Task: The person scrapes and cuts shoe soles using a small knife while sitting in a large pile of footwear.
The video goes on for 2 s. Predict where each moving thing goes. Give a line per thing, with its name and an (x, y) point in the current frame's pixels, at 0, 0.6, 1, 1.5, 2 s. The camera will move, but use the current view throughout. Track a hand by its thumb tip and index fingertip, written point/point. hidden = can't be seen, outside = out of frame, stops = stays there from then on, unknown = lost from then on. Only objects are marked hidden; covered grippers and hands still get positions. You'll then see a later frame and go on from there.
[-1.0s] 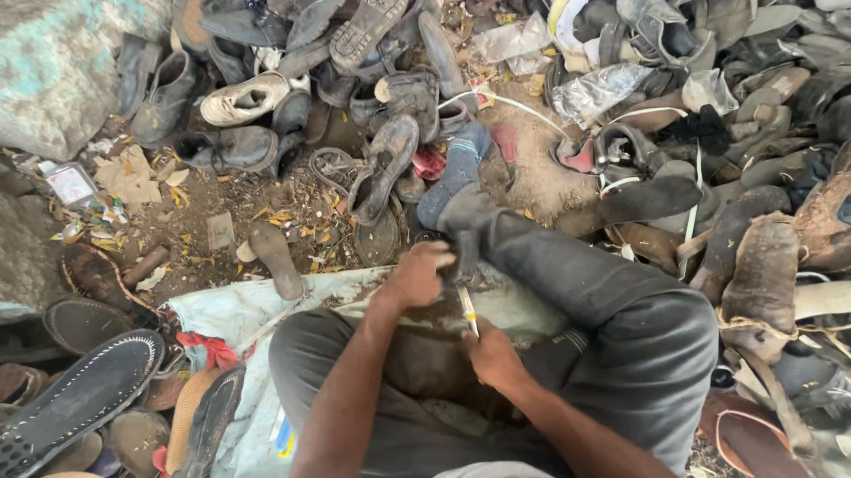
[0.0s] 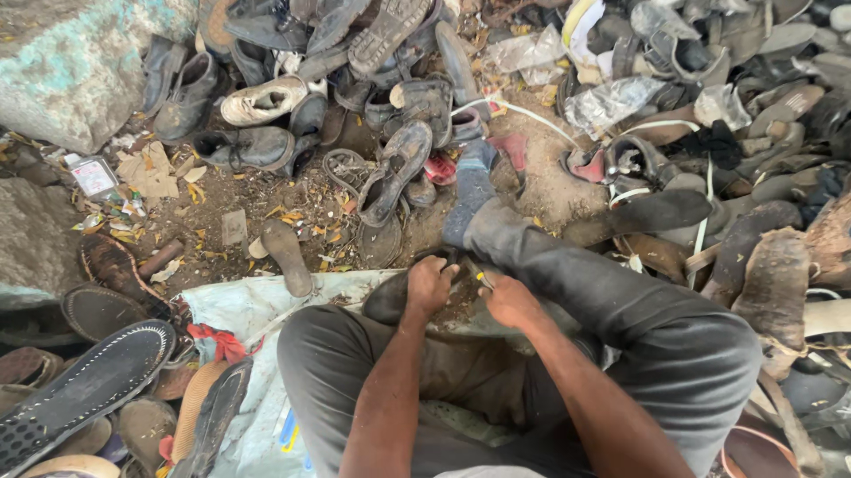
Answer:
small knife with yellow and white handle: (481, 278) (472, 282) (470, 294) (451, 304) (455, 327)
left hand: (458, 266)/(445, 271) (455, 265)/(443, 268) (451, 265)/(440, 269) (439, 257)/(426, 265) (449, 292)/(434, 275)
right hand: (480, 290)/(483, 281) (481, 304)/(483, 281) (472, 310)/(477, 303) (452, 324)/(456, 317) (455, 341)/(460, 328)

